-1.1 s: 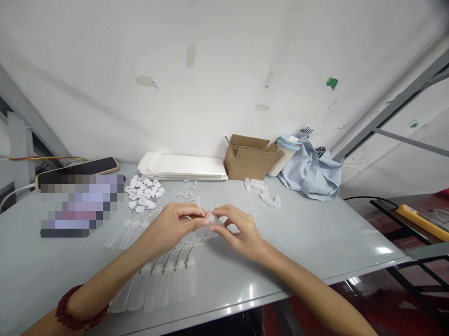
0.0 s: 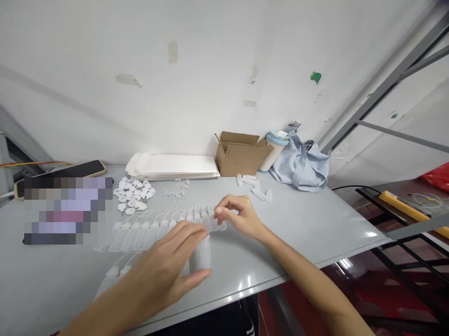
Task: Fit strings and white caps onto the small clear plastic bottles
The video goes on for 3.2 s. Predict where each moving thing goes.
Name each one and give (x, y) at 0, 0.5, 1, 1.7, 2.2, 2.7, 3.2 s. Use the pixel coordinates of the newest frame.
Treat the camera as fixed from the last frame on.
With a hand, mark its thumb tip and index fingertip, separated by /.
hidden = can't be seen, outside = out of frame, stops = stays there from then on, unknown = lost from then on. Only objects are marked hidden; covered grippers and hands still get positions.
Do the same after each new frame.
small clear plastic bottle: (203, 252) (194, 271) stops
small clear plastic bottle: hidden hidden (242, 181) (239, 180) (234, 186) (211, 210) (210, 213)
white cap with string: hidden hidden hidden (165, 181) (183, 194) (203, 211) (203, 212)
left hand: (204, 264)/(212, 237) (194, 283)/(200, 260) (172, 192)/(174, 193) (165, 183)/(164, 183) (188, 192)/(185, 192) (206, 212)/(204, 210) (205, 209)/(203, 209)
right hand: (213, 210)/(218, 217) (225, 190)/(227, 205) (241, 183)/(239, 181) (237, 187)/(233, 183) (230, 189)/(227, 184) (206, 217)/(209, 211) (205, 222)/(205, 211)

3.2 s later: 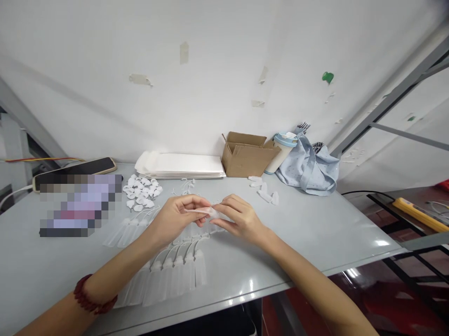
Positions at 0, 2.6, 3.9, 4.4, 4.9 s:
small clear plastic bottle: (216, 214) (223, 212) (219, 222) (217, 260) (215, 263)
white cap with string: (210, 212) (222, 200) (221, 208) (218, 241) (214, 245)
right hand: (212, 222)/(212, 212) (226, 209)/(216, 201) (221, 217)/(211, 209) (229, 212)/(223, 210) (240, 188)/(237, 191)

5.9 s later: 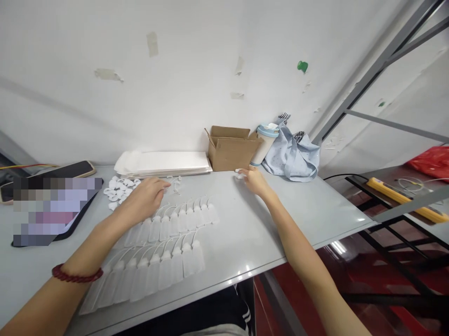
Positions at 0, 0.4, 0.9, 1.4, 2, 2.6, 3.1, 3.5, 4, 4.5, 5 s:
small clear plastic bottle: (241, 173) (240, 172) (200, 199) (199, 202) (197, 209) (198, 196) (205, 227) (206, 255) stops
white cap with string: hidden (165, 181) (189, 197) (194, 199) (192, 207) (198, 191) (205, 213) (204, 226) (203, 241) stops
left hand: (163, 189)/(170, 187) (169, 182)/(171, 186) (193, 197)/(192, 205) (197, 202)/(196, 206) (197, 205)/(195, 213) (196, 206)/(196, 193) (202, 236)/(206, 216) (203, 267)/(204, 250) (205, 262)/(203, 238) (164, 189)/(162, 183) (161, 187)/(161, 189)
right hand: (246, 177)/(238, 173) (244, 180)/(236, 177) (200, 203)/(196, 193) (198, 207)/(194, 196) (195, 213)/(191, 200) (199, 205)/(201, 193) (217, 179)/(218, 194) (226, 172)/(227, 190) (230, 168)/(232, 183) (252, 180)/(253, 183) (258, 184)/(263, 186)

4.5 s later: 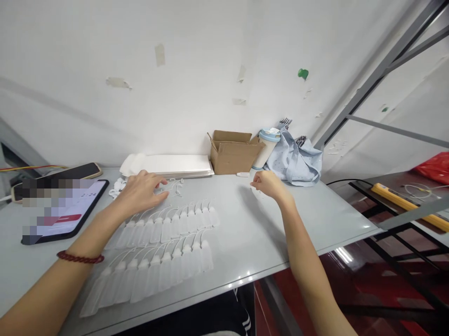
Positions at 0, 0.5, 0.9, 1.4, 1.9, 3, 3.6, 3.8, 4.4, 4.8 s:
small clear plastic bottle: hidden (259, 190) (258, 191) (256, 190) (225, 189) (207, 204) (199, 208) (199, 209) (205, 209) (206, 208)
white cap with string: hidden hidden (164, 179) (173, 189) (183, 194) (189, 206) (196, 202) (196, 204) (204, 198) (205, 197)
left hand: (167, 191)/(165, 185) (164, 189)/(163, 191) (160, 183)/(160, 188) (171, 189)/(170, 191) (179, 194)/(183, 194) (185, 201)/(188, 204) (194, 202)/(195, 206) (195, 207)/(194, 212) (198, 217)/(204, 200) (203, 215)/(210, 197)
right hand: (253, 184)/(254, 186) (260, 188)/(265, 190) (256, 185)/(261, 187) (254, 193)/(257, 189) (224, 191)/(225, 190) (203, 209)/(202, 196) (199, 214)/(195, 203) (199, 214)/(193, 205) (205, 201)/(199, 200) (211, 200)/(202, 198)

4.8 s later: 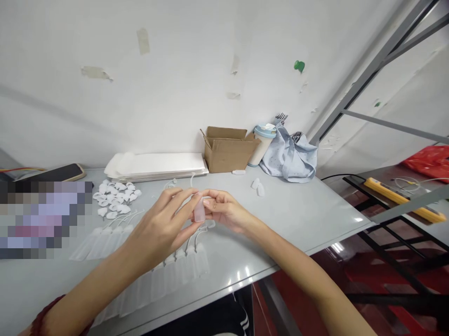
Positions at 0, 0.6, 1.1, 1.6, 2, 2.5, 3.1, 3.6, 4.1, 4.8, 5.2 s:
small clear plastic bottle: (199, 211) (215, 263) (220, 280) hidden hidden hidden (211, 262) stops
white cap with string: (199, 199) hidden hidden hidden hidden hidden (208, 248) stops
small clear plastic bottle: hidden hidden hidden hidden hidden (261, 191) (260, 189) (260, 189) (255, 184) (192, 213) (192, 214)
white cap with string: hidden hidden hidden hidden hidden hidden hidden (151, 175) (165, 189) (188, 208) (188, 208)
left hand: (197, 218)/(203, 199) (216, 274)/(223, 253) (223, 292)/(229, 268) (215, 265)/(215, 251) (215, 269)/(214, 256) (217, 273)/(215, 249) (171, 191)/(173, 192) (147, 177)/(148, 177) (163, 188)/(161, 187) (184, 207)/(186, 208) (188, 208)/(188, 213)
right hand: (204, 203)/(195, 200) (227, 186)/(221, 184) (226, 187)/(220, 185) (226, 188)/(219, 186) (226, 188)/(220, 187) (223, 209)/(221, 213) (256, 176)/(250, 178) (255, 179)/(262, 182) (253, 185)/(258, 186) (187, 222)/(186, 212) (191, 221)/(186, 206)

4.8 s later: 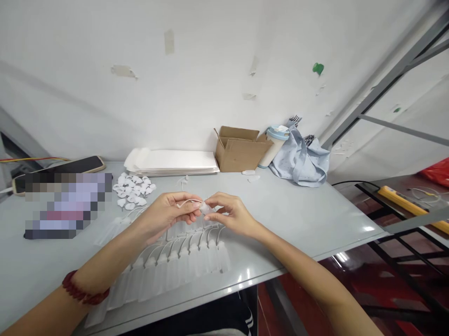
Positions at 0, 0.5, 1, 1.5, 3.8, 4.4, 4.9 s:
small clear plastic bottle: (208, 209) (208, 210) (215, 203) (233, 242) (233, 255) stops
white cap with string: (201, 204) (201, 205) (213, 192) hidden (229, 242) stops
left hand: (201, 203)/(202, 204) (204, 204)/(203, 209) (213, 212)/(217, 193) (236, 251)/(239, 232) unknown
right hand: (204, 218)/(201, 208) (206, 217)/(202, 203) (219, 196)/(211, 193) (243, 172)/(241, 173) (251, 172)/(248, 173) (260, 178)/(257, 172) (248, 181)/(245, 177)

